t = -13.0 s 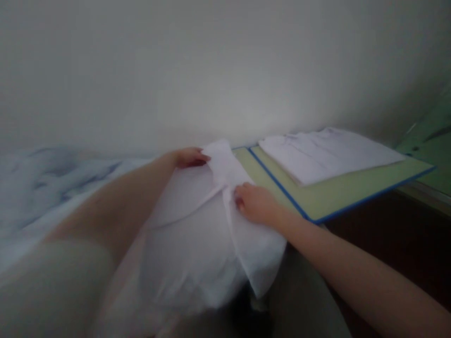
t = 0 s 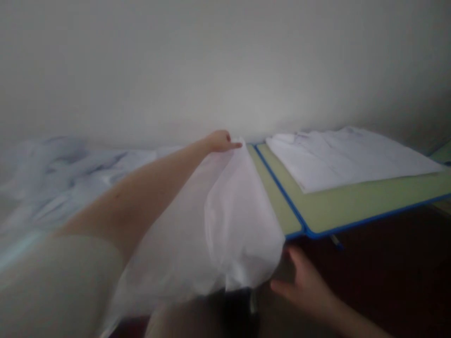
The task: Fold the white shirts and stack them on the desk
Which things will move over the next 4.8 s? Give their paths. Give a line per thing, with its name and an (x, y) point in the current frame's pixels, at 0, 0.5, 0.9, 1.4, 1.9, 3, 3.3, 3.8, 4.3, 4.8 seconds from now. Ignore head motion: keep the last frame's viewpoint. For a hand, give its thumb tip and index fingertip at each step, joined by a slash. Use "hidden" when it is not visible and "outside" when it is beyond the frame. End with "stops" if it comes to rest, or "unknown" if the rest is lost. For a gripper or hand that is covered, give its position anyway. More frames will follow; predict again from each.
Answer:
white shirt: (215, 225) (193, 223) (196, 233) (195, 228) (198, 237) (199, 228) (190, 257) (188, 238) (154, 256) (199, 226)
left hand: (241, 147)/(230, 144) (231, 277)/(217, 281) (247, 314)/(240, 306) (251, 320)/(238, 326) (252, 317)/(244, 292) (245, 306)/(236, 296) (181, 292)/(167, 289) (56, 313)/(57, 310) (22, 242)/(53, 241) (151, 240)/(131, 238)
right hand: (279, 283)/(277, 257) (264, 284)/(264, 271) (261, 299)/(259, 289) (263, 302)/(261, 285) (263, 288)/(262, 282) (266, 295)/(269, 284) outside (103, 296)/(111, 282) unknown

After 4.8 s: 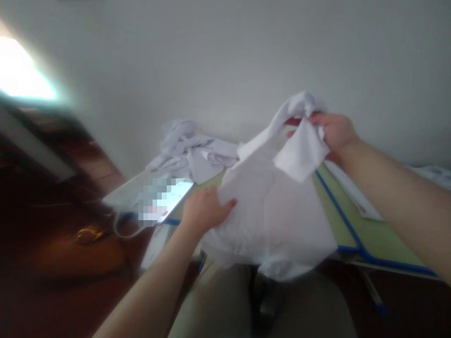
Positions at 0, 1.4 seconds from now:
white shirt: (271, 202) (284, 212)
left hand: (233, 200)/(217, 195) (262, 169)/(265, 164)
right hand: (307, 120)/(296, 115) (374, 178)/(366, 170)

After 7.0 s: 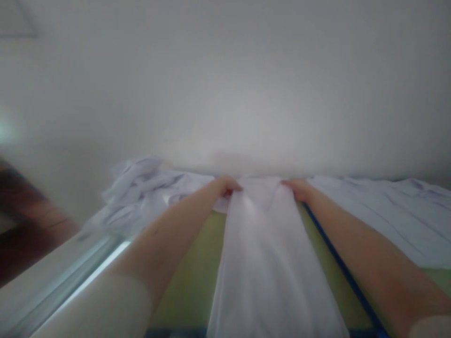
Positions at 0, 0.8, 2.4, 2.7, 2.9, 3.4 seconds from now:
left hand: (244, 192)/(239, 189) (241, 178)/(249, 172) (237, 163)/(241, 154) (234, 177)/(229, 166) (243, 231)/(250, 211) outside
right hand: (280, 185)/(279, 185) (280, 181)/(277, 178) (283, 170)/(282, 165) (290, 185)/(295, 174) (303, 229)/(297, 209) outside

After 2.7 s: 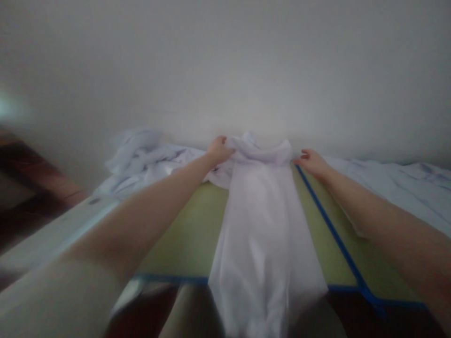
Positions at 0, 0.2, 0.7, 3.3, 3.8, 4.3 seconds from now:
white shirt: (264, 230) (265, 236) (268, 235) (263, 208) stops
left hand: (236, 153)/(231, 142) (243, 201)/(251, 183) (232, 328)/(258, 324) (245, 160)/(243, 160) unknown
right hand: (293, 163)/(298, 153) (302, 204)/(298, 185) (319, 337)/(299, 337) (278, 168)/(275, 162) (284, 175)/(288, 168) (274, 185)/(268, 172)

